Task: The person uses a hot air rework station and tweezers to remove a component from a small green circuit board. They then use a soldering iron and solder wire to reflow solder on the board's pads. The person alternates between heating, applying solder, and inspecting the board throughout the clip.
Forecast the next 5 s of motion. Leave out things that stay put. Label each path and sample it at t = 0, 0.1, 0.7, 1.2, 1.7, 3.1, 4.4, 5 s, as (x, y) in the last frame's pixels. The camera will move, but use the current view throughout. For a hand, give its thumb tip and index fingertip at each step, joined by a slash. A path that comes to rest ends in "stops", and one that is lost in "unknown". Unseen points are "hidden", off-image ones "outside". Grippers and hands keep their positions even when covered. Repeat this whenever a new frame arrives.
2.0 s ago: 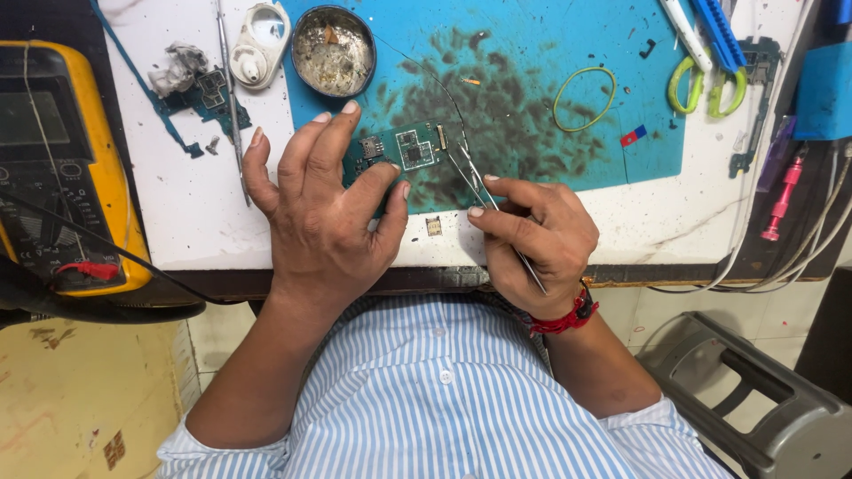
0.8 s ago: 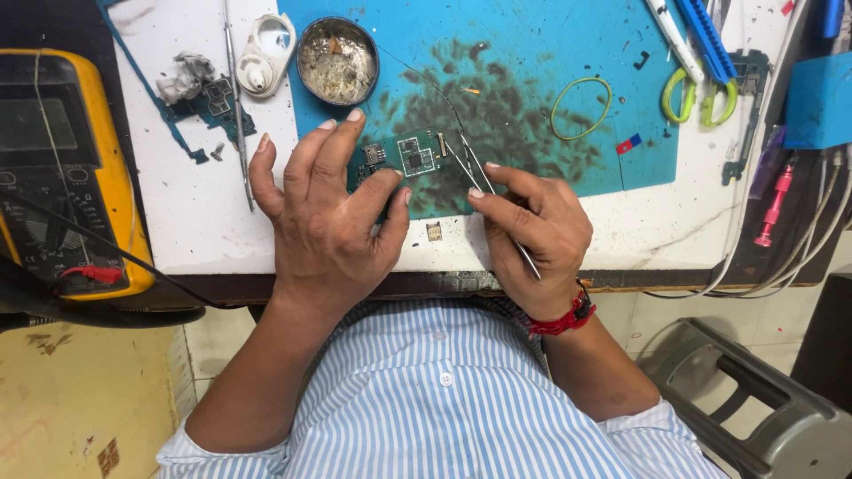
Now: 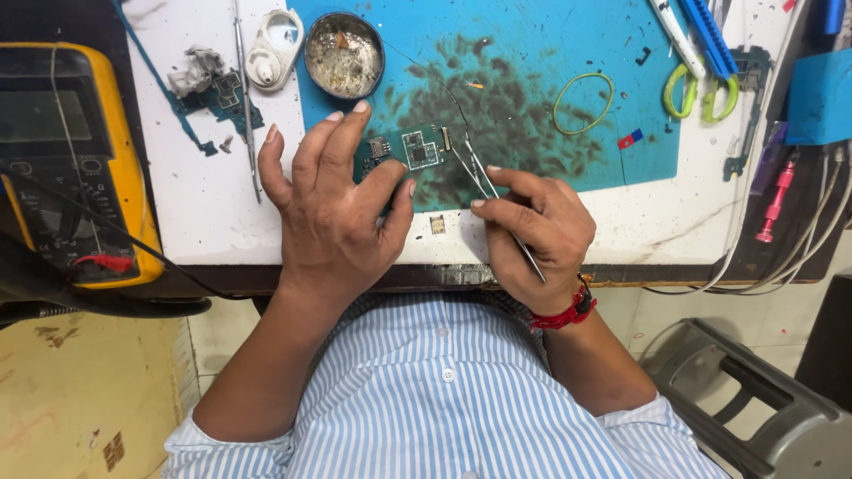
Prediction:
metal tweezers: (501, 213) (503, 218) (495, 305) (226, 416) outside (378, 184) stops
left hand: (409, 184)/(395, 177) (410, 184)/(394, 177) (436, 260)/(451, 234) (273, 371)/(244, 364) outside (431, 157)/(419, 147) stops
right hand: (496, 219)/(480, 203) (499, 226)/(483, 210) (469, 280)/(453, 278) (296, 221)/(271, 186) outside (517, 191)/(527, 170) (501, 195)/(516, 180) (501, 194)/(515, 178)

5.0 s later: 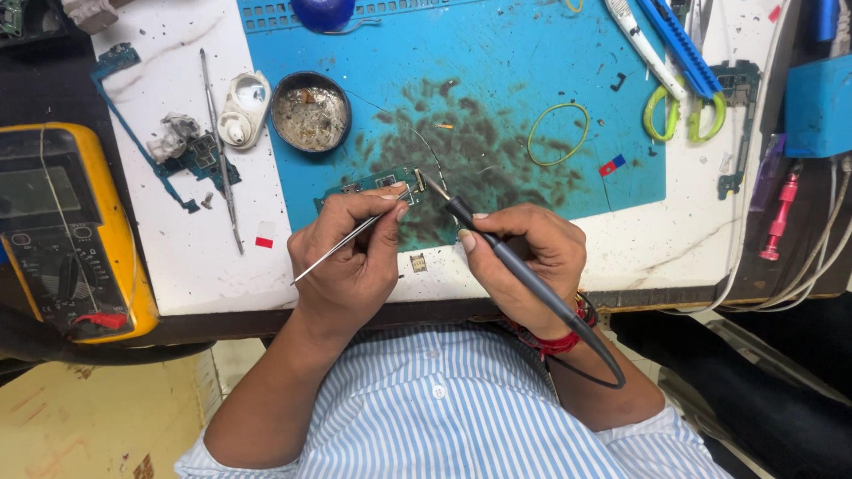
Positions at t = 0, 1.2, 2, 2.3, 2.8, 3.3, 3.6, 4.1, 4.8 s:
soldering iron with dark gray handle: (503, 251) (510, 261) (510, 261) (510, 261) (511, 269) (510, 262) (510, 262) (510, 260) (521, 257)
right hand: (469, 236)/(481, 220) (481, 239)/(492, 234) (480, 241)/(491, 236) (481, 241)/(492, 235) (479, 248)/(491, 239) (480, 242)/(491, 236) (480, 241)/(490, 235) (481, 241)/(492, 235) (489, 236)/(499, 225)

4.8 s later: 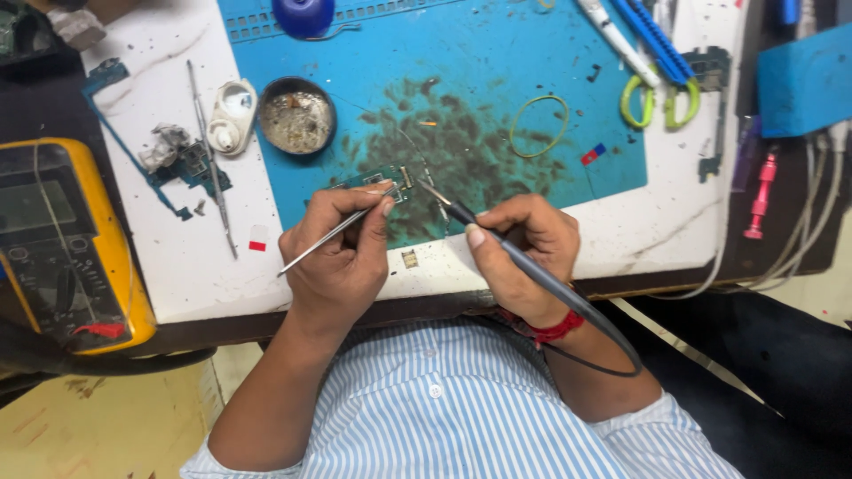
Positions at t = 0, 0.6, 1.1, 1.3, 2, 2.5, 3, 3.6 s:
metal tweezers: (335, 233) (322, 229) (338, 215) (347, 210) (339, 214) (340, 218) (342, 219) (358, 207)
soldering iron with dark gray handle: (509, 250) (502, 246) (515, 247) (521, 245) (511, 241) (509, 241) (507, 242) (533, 244)
left hand: (384, 201)/(371, 201) (378, 202)/(358, 198) (390, 193)/(377, 190) (388, 193)/(377, 190) (389, 190)/(376, 192) (390, 193)/(378, 193) (391, 193)/(380, 193) (401, 190)/(392, 189)
right hand: (477, 231)/(486, 220) (468, 226)/(478, 215) (475, 221)/(483, 213) (482, 220)/(490, 207) (481, 221)/(490, 213) (479, 224)/(490, 219) (480, 225)/(489, 220) (492, 219)/(504, 210)

